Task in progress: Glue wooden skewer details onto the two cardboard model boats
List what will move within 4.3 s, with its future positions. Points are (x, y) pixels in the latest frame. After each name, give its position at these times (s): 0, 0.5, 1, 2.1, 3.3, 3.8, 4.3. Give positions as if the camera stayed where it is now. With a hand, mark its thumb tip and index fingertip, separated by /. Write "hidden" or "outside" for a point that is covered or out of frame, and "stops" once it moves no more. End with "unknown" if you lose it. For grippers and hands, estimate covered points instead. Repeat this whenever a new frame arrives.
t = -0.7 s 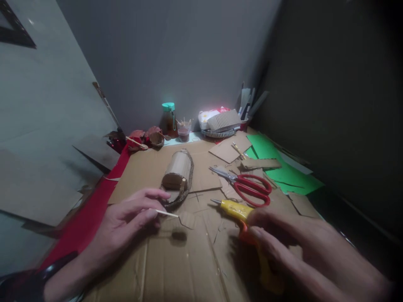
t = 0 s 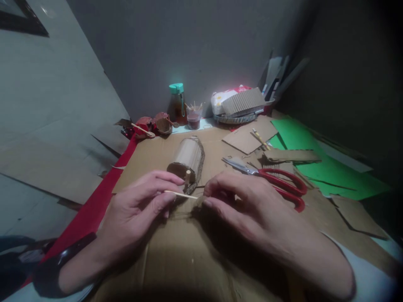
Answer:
wooden skewer oar with cardboard blade: (188, 196) (193, 184) (192, 180) (193, 180) (194, 179) stops
left hand: (171, 194)/(183, 199) (166, 184)/(172, 179) (165, 181)/(173, 180) (169, 180)/(170, 169) (175, 181)/(183, 182) (173, 182)/(181, 183) (172, 181)/(178, 186)
right hand: (208, 199)/(210, 207) (213, 188)/(216, 194) (210, 183)/(213, 189) (214, 182)/(210, 189) (214, 182)/(212, 194) (215, 182)/(212, 189) (219, 177)/(220, 175)

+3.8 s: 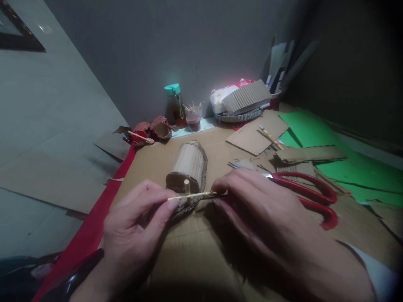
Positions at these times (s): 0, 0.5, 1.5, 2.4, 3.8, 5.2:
wooden skewer oar with cardboard blade: (198, 195) (195, 192) (197, 195) (196, 196) (193, 201) (193, 205)
left hand: (173, 200)/(182, 202) (172, 199)/(178, 206) (177, 202)/(179, 214) (172, 204)/(174, 221) (182, 202)/(191, 187) (182, 202)/(188, 197)
right hand: (223, 199)/(220, 207) (228, 193)/(229, 189) (286, 179)/(295, 222) (251, 189)/(236, 184) (217, 201)/(214, 210) (249, 210)/(239, 214)

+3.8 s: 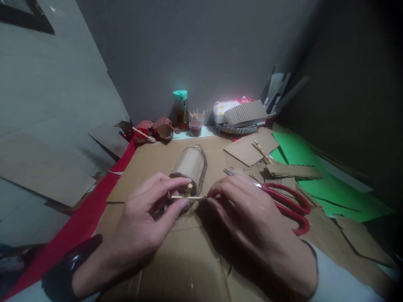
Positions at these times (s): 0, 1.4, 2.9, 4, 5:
left hand: (184, 198)/(194, 185) (183, 197)/(190, 193) (176, 196)/(194, 192) (175, 193)/(182, 202) (175, 194)/(178, 202)
right hand: (214, 199)/(210, 207) (242, 207)/(234, 210) (204, 205)/(207, 216) (208, 207)/(212, 217) (247, 188)/(236, 181)

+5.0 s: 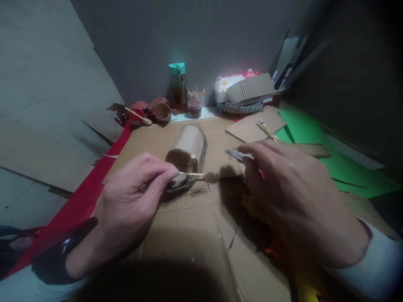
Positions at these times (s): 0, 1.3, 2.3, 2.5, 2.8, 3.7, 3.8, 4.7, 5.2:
wooden skewer oar with cardboard blade: (198, 174) (198, 180) (189, 177) (190, 184) (184, 181) (184, 181) (184, 181) (178, 184) (174, 186)
cardboard model boat with curved canopy: (187, 156) (187, 156) (187, 156) (187, 156) (187, 156) (187, 156) (187, 156) (180, 156) (177, 156)
left hand: (173, 173)/(177, 181) (173, 176)/(185, 183) (154, 164)/(173, 172) (159, 167)/(175, 174) (150, 162)/(170, 169) (134, 149)/(129, 170) (135, 148)/(127, 171) (144, 145)/(140, 172) (136, 148)/(134, 163)
right hand: (252, 165)/(239, 159) (188, 182)/(172, 154) (230, 153)/(219, 123) (226, 159)/(217, 133) (224, 161)/(217, 140) (207, 180)/(237, 209) (206, 181)/(247, 211) (148, 172)/(154, 182) (166, 173)/(167, 188)

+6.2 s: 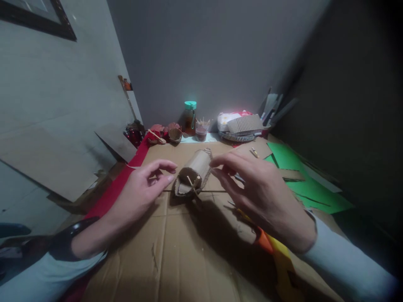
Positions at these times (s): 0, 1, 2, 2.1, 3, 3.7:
wooden skewer oar with cardboard blade: (194, 190) (201, 186) stops
left hand: (177, 174)/(178, 169) (187, 176)/(186, 179) (183, 173)/(187, 183) (185, 175)/(188, 185) (178, 169)/(169, 185) (180, 168)/(177, 179)
right hand: (217, 170)/(211, 173) (210, 197)/(219, 206) (217, 193)/(223, 203) (217, 193)/(222, 204) (215, 193)/(223, 204) (213, 192)/(219, 203)

